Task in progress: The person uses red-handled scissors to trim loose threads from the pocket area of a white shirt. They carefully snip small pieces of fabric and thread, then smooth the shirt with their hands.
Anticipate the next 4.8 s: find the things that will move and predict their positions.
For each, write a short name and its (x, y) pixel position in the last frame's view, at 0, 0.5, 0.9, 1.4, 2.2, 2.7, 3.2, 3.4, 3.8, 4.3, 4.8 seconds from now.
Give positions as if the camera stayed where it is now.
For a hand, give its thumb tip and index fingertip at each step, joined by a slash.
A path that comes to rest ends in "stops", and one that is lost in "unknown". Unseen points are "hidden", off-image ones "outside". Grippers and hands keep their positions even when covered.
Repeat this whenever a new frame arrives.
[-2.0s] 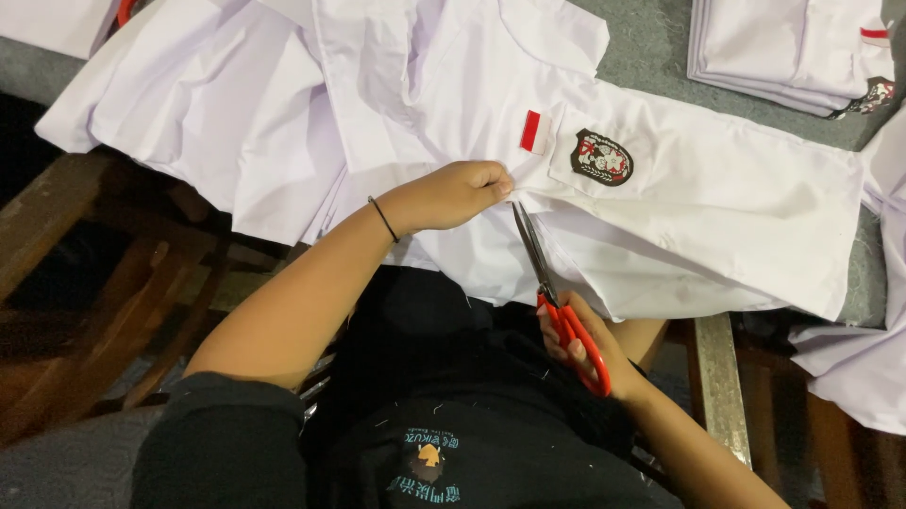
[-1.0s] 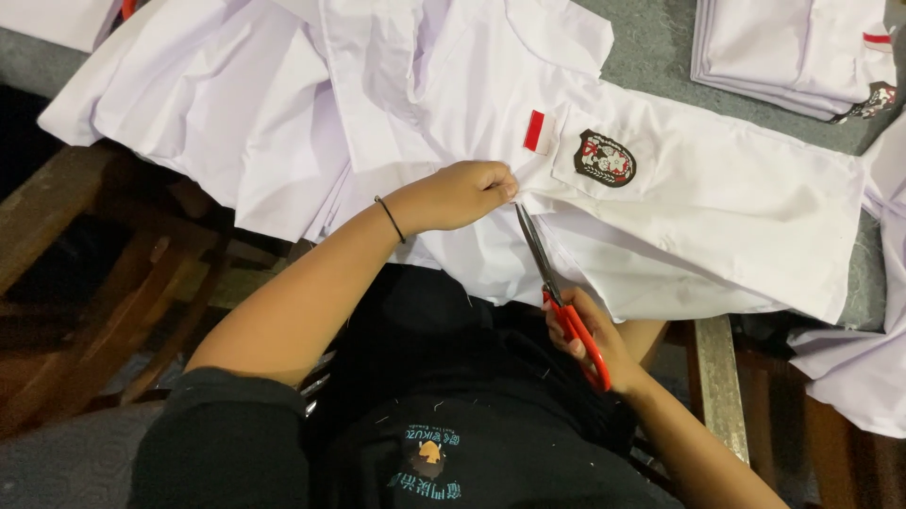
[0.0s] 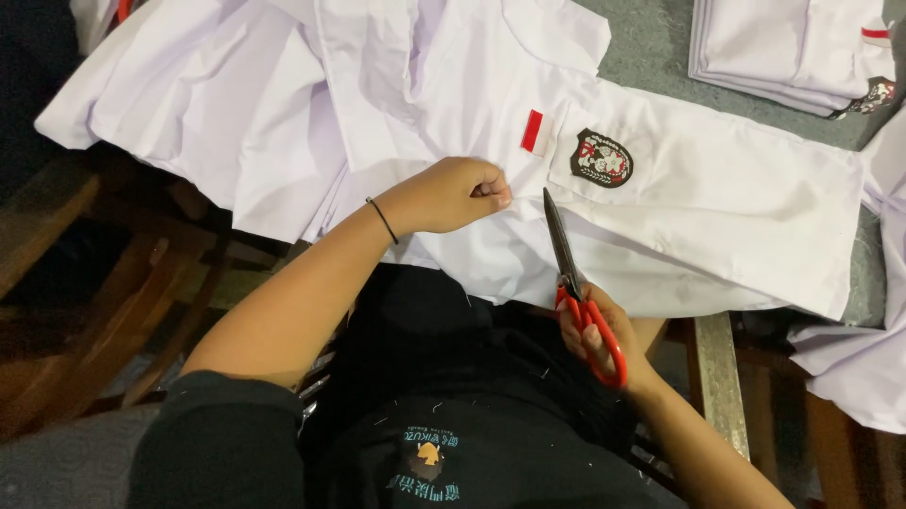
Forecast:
red-handled scissors: (572, 287) (582, 284) (580, 284) (570, 289) (598, 285) (583, 285) (589, 274) (589, 270) (588, 268) (588, 267) (625, 278)
left hand: (501, 203)/(498, 207) (501, 199)/(505, 200) (507, 218)/(510, 208) (510, 211)/(504, 209) (505, 229)/(509, 213) (504, 216)/(496, 213) (505, 207)/(492, 209) (507, 206)/(491, 208) (509, 199)/(491, 207) (510, 197)/(495, 205) (503, 179)/(495, 191)
right hand: (593, 329)/(559, 307) (578, 322)/(571, 295) (575, 323)/(570, 301) (551, 335)/(573, 305) (571, 331)/(612, 289) (566, 324)/(605, 284) (586, 309)/(622, 269) (588, 305)/(620, 267) (590, 301)/(618, 263) (595, 301)/(620, 267) (613, 310)/(642, 272)

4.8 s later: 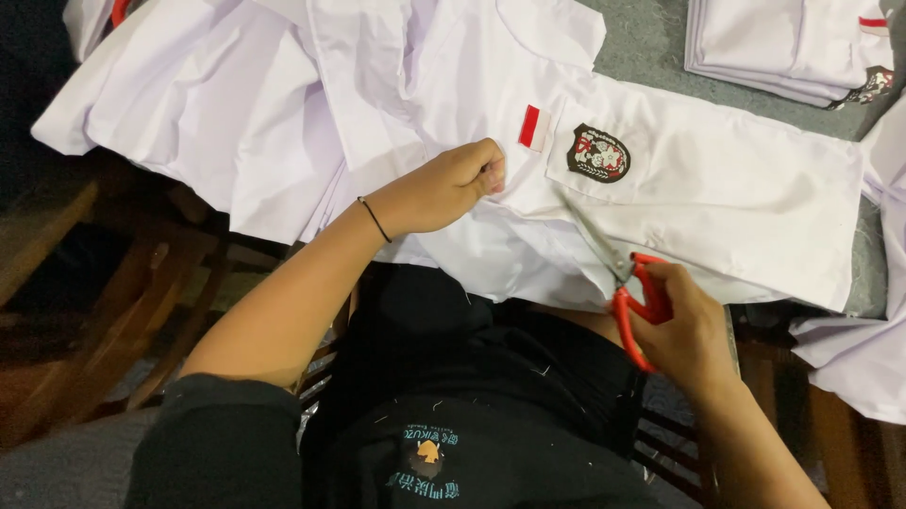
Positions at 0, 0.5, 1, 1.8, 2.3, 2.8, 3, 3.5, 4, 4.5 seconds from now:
red-handled scissors: (624, 273) (700, 248) (739, 244) (716, 247) (718, 249) (727, 246) (730, 246) (805, 251) (830, 246) (804, 242)
white shirt with crest and flag patch: (556, 165) (577, 164) (592, 167) (585, 178) (574, 179) (560, 176) (567, 178) (595, 183) (594, 186) (584, 182)
left hand: (499, 175)/(491, 187) (492, 184)/(450, 195) (572, 241)/(572, 232) (604, 216)/(597, 217) (601, 202)/(590, 215) (573, 195)/(569, 206) (585, 187)/(575, 201) (698, 242)/(706, 228) (696, 238)/(696, 239) (675, 219)/(679, 224)
right hand: (612, 305)/(641, 266) (684, 272)/(691, 265) (712, 265)/(718, 259) (693, 273)/(701, 255) (696, 272)/(700, 256) (708, 270)/(711, 254) (709, 270)/(712, 255) (773, 264)/(776, 256) (807, 262)/(802, 255) (777, 259)/(782, 252)

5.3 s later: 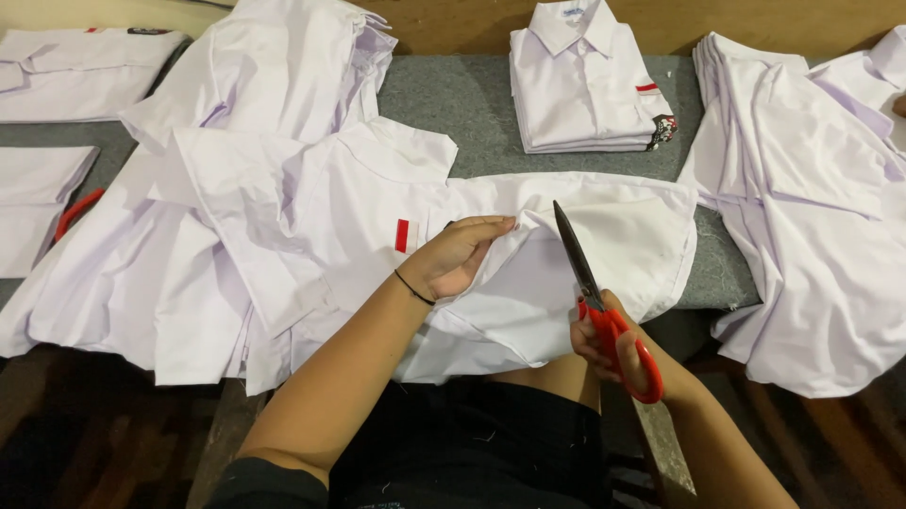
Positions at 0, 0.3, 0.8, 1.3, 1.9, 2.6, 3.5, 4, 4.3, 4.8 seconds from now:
red-handled scissors: (596, 303) (571, 306) (581, 301) (579, 305) (585, 325) stops
left hand: (501, 221)/(515, 223) (500, 219)/(515, 220) (503, 232)/(522, 236) (524, 257)/(527, 257) (508, 254)/(521, 249) (504, 252)/(513, 252) stops
right hand: (623, 332)/(572, 325) (589, 346)/(564, 328) (604, 354)/(557, 324) (613, 368)/(566, 324) (617, 378)/(581, 343) (628, 383)/(592, 347) (621, 379)/(583, 353) stops

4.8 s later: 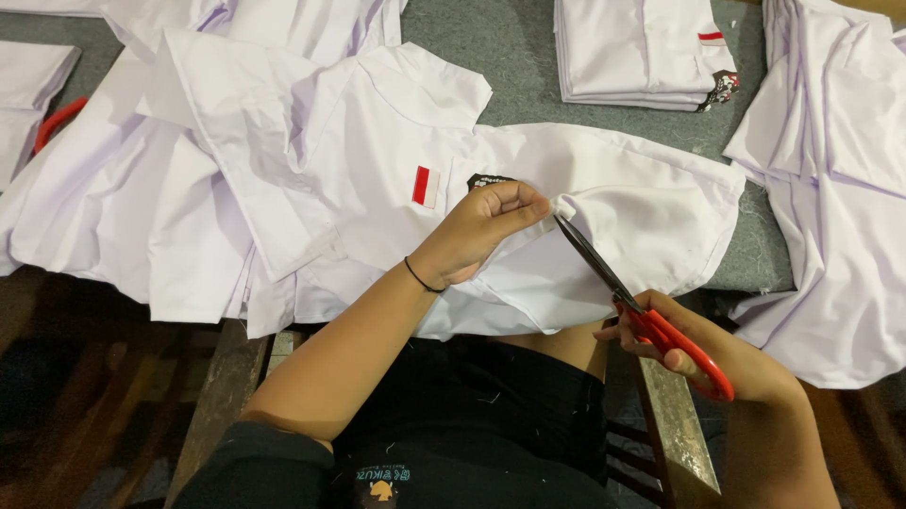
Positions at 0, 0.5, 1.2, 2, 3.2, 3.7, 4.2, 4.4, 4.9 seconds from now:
red-handled scissors: (633, 305) (630, 304) (624, 299) (618, 300) (608, 294) (605, 294) (641, 276) (659, 266) (651, 267)
left hand: (545, 208)/(551, 208) (546, 210)/(553, 209) (545, 205)/(547, 206) (538, 206)/(538, 195) (534, 204)/(533, 193) (533, 205)/(532, 184) (533, 211)/(532, 195) (536, 207)/(539, 200) (537, 229)/(548, 220)
right hand: (671, 359)/(616, 323) (667, 358)/(616, 323) (664, 348)/(612, 316) (660, 355)/(605, 316) (646, 344)/(593, 311) (680, 304)/(595, 344) (716, 296)/(624, 325) (722, 319)/(638, 299) (699, 318)/(640, 313)

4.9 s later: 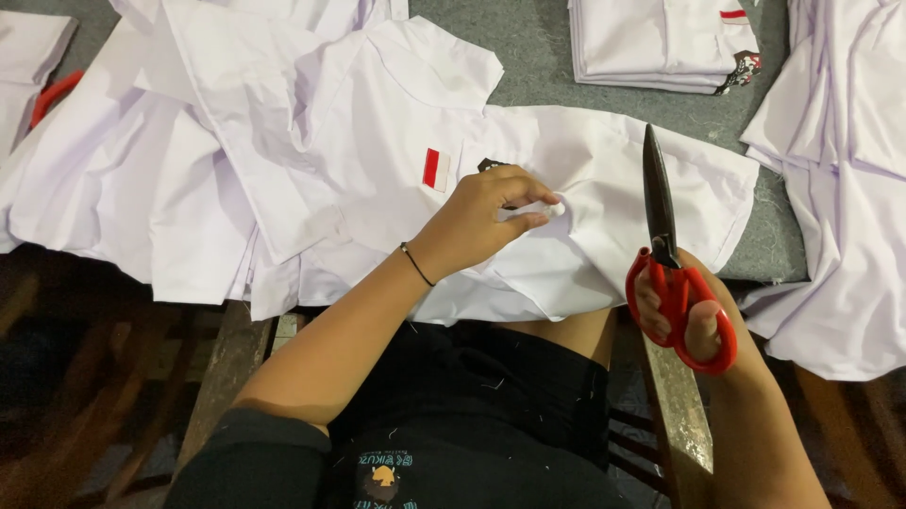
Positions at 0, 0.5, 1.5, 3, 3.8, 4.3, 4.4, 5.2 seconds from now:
red-handled scissors: (665, 256) (663, 251) (595, 290) (683, 252) (681, 233) (668, 230) (666, 230) (650, 239)
left hand: (546, 215)/(558, 206) (530, 213)/(544, 212) (514, 199)/(518, 199) (542, 259)/(527, 196) (536, 218)/(548, 213) stops
right hand: (716, 311)/(650, 303) (681, 310)/(648, 295) (647, 317)/(568, 310) (665, 332)/(703, 251) (672, 307)/(723, 215) (662, 286)/(700, 208) (664, 287)/(699, 206) (649, 308)/(688, 229)

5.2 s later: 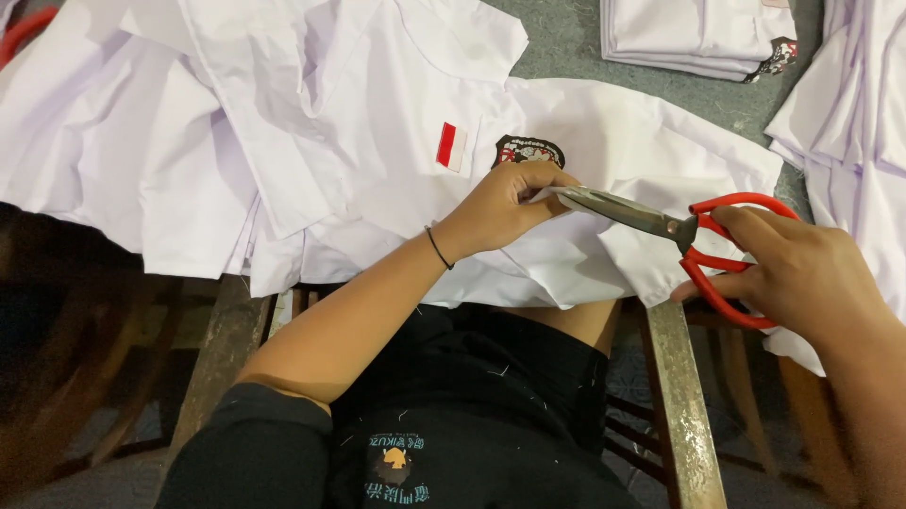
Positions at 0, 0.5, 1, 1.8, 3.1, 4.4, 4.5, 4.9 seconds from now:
red-handled scissors: (682, 230) (685, 233) (748, 218) (674, 210) (641, 215) (614, 226) stops
white shirt with crest and flag patch: (484, 178) (485, 180) (485, 181) (500, 180) (491, 183) (489, 187) (490, 186) (495, 194)
left hand: (571, 201)/(587, 197) (569, 204)/(588, 195) (572, 199)/(586, 193) (573, 209)/(596, 206) (579, 250)/(589, 246) (569, 260)/(573, 260) (568, 262)/(572, 261) (575, 264)/(574, 263)
right hand: (674, 301)/(725, 222) (674, 296)/(725, 226) (706, 279)/(770, 226) (590, 237)/(653, 209) (594, 231)/(627, 212) (580, 240)/(611, 223) stops

